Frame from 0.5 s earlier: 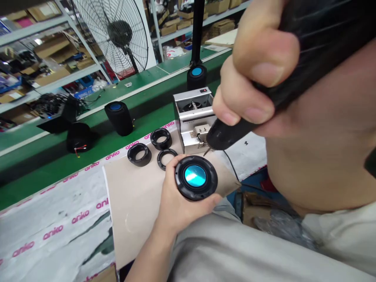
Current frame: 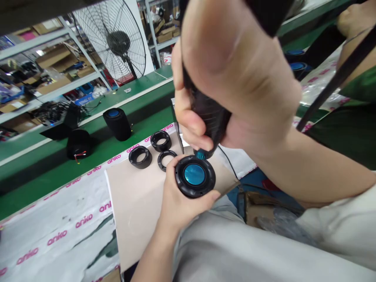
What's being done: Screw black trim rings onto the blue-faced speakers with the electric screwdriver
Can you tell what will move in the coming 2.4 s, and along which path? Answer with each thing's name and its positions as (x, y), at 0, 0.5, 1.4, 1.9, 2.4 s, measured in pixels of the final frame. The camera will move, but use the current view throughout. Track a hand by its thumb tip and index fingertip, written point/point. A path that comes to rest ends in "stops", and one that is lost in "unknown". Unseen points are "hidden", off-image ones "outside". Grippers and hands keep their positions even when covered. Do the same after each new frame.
black electric screwdriver: (255, 72) (250, 65) hidden hidden hidden
blue-faced black speaker: (194, 175) (192, 178) (193, 172) (189, 172) (189, 170)

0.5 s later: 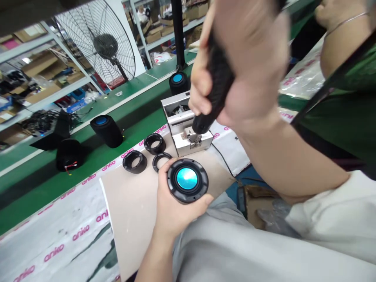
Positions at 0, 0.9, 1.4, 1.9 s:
blue-faced black speaker: (187, 180) (188, 174) (184, 174) (184, 172)

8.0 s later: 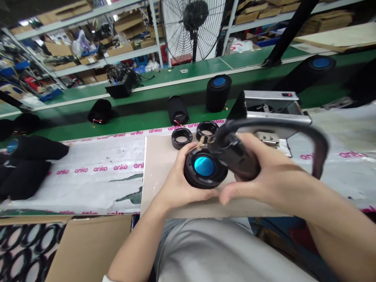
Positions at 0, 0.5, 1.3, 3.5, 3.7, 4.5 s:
black electric screwdriver: (236, 157) (231, 158) (313, 146) hidden hidden (327, 148)
blue-faced black speaker: (205, 168) (204, 167) (186, 185) (188, 173) (187, 172) (181, 171)
black trim ring: (206, 166) (204, 165) (256, 143) (220, 176) stops
left hand: (226, 197)/(197, 142) (227, 196)/(199, 144) (191, 187)/(195, 148) (212, 187)/(172, 156) (210, 186)/(172, 156) (198, 184)/(174, 151)
right hand: (211, 184)/(217, 147) (210, 183)/(215, 156) (259, 158)/(261, 128) unknown

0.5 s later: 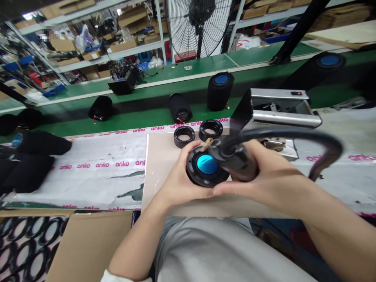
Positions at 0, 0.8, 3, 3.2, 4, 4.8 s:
black electric screwdriver: (235, 158) (325, 148) hidden hidden (339, 150) (259, 169)
blue-faced black speaker: (207, 166) (188, 184) (190, 172) (189, 171) (183, 170) (194, 175)
black trim ring: (207, 164) (263, 143) (223, 176) (223, 176) (223, 176) (223, 167)
left hand: (230, 197)/(202, 143) (193, 186)/(199, 147) (215, 187)/(175, 154) (212, 186)/(174, 154) (200, 183)/(177, 150) (212, 196)/(188, 154)
right hand: (213, 183)/(218, 155) (266, 159)/(268, 128) unknown

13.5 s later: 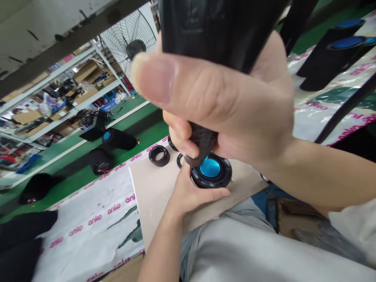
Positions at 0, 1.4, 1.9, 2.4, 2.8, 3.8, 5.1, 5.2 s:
black electric screwdriver: hidden hidden hidden (306, 147) (187, 158) (212, 154) (206, 157) (208, 156)
blue-faced black speaker: (210, 170) (128, 135) (143, 126) stops
blue-faced black speaker: (119, 139) (119, 139) (119, 139) (93, 148) (148, 197) (172, 210) (192, 177) (192, 176)
black trim ring: (183, 161) (183, 161) (183, 161) (183, 161) (183, 161) (183, 161) (188, 178) (188, 177)
left hand: (235, 192)/(211, 163) (133, 125)/(121, 123) (114, 118)/(104, 116) (88, 138)/(79, 140) (159, 200)/(127, 186) (190, 225)/(148, 187) (216, 203)/(177, 162) (216, 202)/(177, 161)

